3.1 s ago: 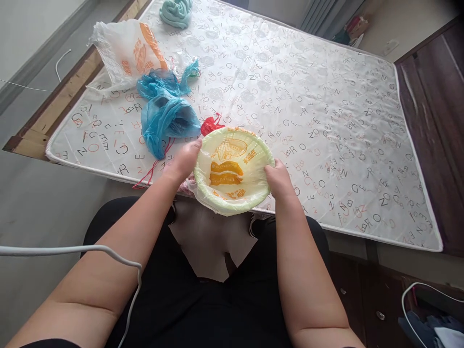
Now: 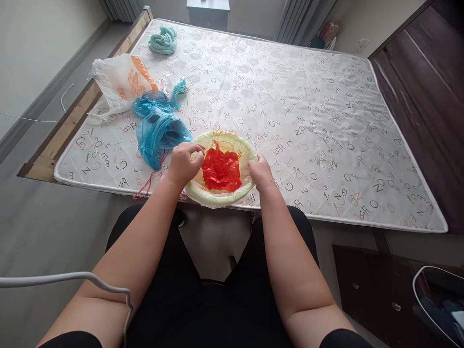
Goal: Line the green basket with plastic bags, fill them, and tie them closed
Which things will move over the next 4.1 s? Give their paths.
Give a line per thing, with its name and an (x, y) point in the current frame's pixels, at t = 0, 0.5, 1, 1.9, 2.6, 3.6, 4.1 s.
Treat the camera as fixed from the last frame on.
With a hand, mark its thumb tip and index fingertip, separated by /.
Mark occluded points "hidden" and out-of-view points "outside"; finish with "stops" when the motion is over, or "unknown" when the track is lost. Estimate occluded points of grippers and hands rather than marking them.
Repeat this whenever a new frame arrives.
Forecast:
left hand: (200, 152)/(204, 154) (198, 147)/(197, 144) (197, 148)/(198, 146) stops
right hand: (247, 163)/(248, 154) (248, 160)/(251, 152) (248, 158)/(248, 153) (249, 156)/(248, 151) (251, 157)/(252, 150) (252, 158)/(252, 150) (252, 154)/(251, 151)

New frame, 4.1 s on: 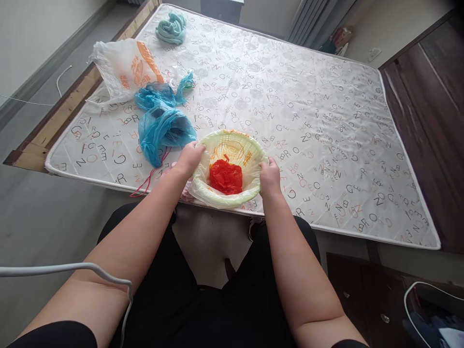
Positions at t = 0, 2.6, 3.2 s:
green plastic basket: (229, 170) (241, 192) (241, 189)
white plastic bag with orange print: (231, 161) (242, 179) (244, 171)
crumpled red plastic bag: (225, 177) (239, 190) (240, 190)
left hand: (205, 147)/(207, 149) (216, 159)/(211, 159) (215, 143)/(209, 155)

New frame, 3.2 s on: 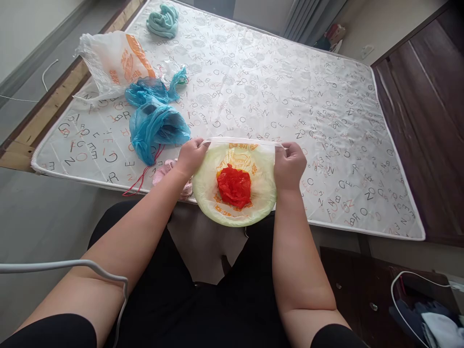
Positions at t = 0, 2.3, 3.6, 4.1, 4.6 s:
green plastic basket: (235, 186) (227, 167) (223, 164) (229, 162) (229, 159)
white plastic bag with orange print: (238, 168) (228, 153) (226, 139) (230, 149) (230, 134)
crumpled red plastic bag: (234, 187) (224, 173) (224, 158) (229, 166) (231, 152)
left hand: (208, 140)/(203, 152) (198, 149)/(196, 158) (162, 110)/(175, 114) unknown

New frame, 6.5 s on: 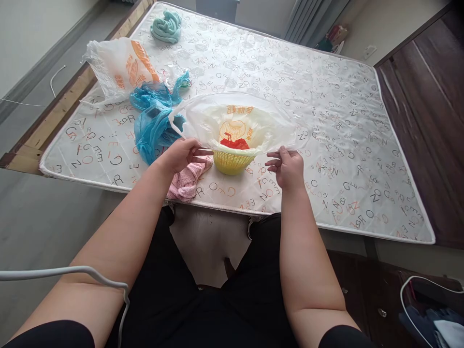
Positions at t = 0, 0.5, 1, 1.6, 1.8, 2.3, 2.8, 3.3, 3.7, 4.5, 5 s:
white plastic bag with orange print: (235, 127) (234, 128) (235, 125) (234, 127) (234, 127) (236, 134) (235, 137) (236, 137) (238, 142) (234, 156) (234, 179)
crumpled red plastic bag: (234, 144) (233, 149) (232, 146) (231, 147) (231, 146) (230, 145) (229, 156) (230, 156) (231, 157) (234, 160) (236, 173)
left hand: (202, 146)/(200, 146) (204, 139)/(206, 143) (212, 146)/(209, 144) (207, 145)/(207, 139) (206, 144)/(206, 135) (201, 135)/(195, 137) unknown
right hand: (281, 141)/(278, 151) (270, 144)/(271, 155) (267, 146)/(264, 152) (271, 143)/(265, 155) (272, 142)/(267, 157) (286, 145)/(282, 155) (304, 144)/(295, 137) (317, 146)/(313, 128) (317, 144)/(337, 131) (294, 141)/(318, 122) (237, 154)/(232, 143)

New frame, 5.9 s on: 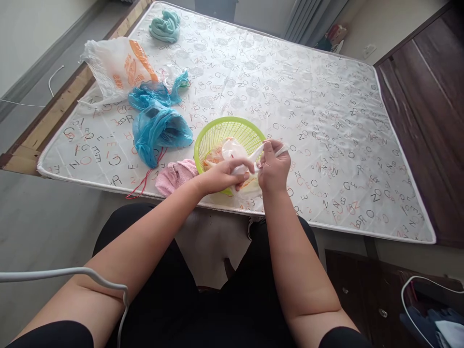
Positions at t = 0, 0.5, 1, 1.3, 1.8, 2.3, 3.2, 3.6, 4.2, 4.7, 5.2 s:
white plastic bag with orange print: (232, 159) (233, 157) (225, 160) (233, 174) (236, 166) (234, 167) (236, 167) (231, 153) (230, 161) (235, 160) (237, 160)
crumpled red plastic bag: (240, 173) (240, 166) (237, 169) (236, 171) (234, 175) (232, 179) (233, 176) (229, 174) (234, 176) (232, 176) (232, 170)
left hand: (252, 178)/(254, 172) (249, 171)/(249, 160) (249, 174)/(246, 173) (248, 165)/(241, 172) (240, 153)/(234, 163) (249, 165)/(239, 173) (245, 165)/(240, 170) (234, 151)/(229, 149) (240, 170)/(240, 168) (239, 163)/(242, 162) (235, 154)/(237, 155)
right hand: (269, 138)/(265, 145) (274, 145)/(252, 152) (245, 160)/(226, 154) (246, 161)/(229, 157) (265, 153)/(254, 143) (245, 155)/(242, 143) (255, 148)/(258, 148) (230, 167)/(230, 167) (238, 162)/(239, 157) (241, 155)/(244, 145) (257, 144)/(257, 150)

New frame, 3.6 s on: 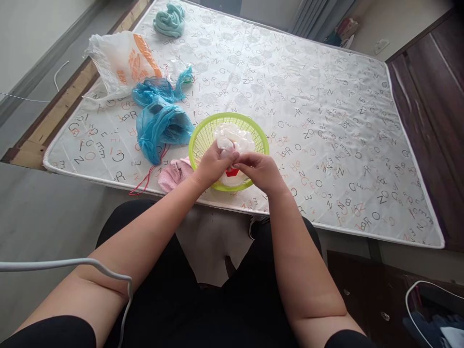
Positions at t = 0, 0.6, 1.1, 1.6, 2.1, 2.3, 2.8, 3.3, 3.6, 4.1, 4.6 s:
green plastic basket: (228, 147) (228, 147) (228, 147) (228, 147) (228, 147) (228, 147) (228, 147) (236, 145) stops
left hand: (238, 149)/(232, 147) (244, 168)/(244, 166) (243, 162)/(246, 160) (240, 152)/(241, 153) (194, 122)/(193, 138) (182, 115)/(186, 137) (192, 118)/(196, 134) (220, 149)/(217, 141) (218, 150)/(216, 143) (217, 149)/(214, 140) (216, 150)/(213, 138)
right hand: (234, 165)/(234, 165) (242, 161)/(243, 155) (245, 153)/(249, 143) (262, 142)/(262, 148) (285, 140)/(287, 144) (290, 144)/(292, 148) (285, 145)/(285, 143) (255, 160)/(259, 153) (256, 161)/(261, 153) (256, 162)/(258, 154) (256, 162)/(258, 155)

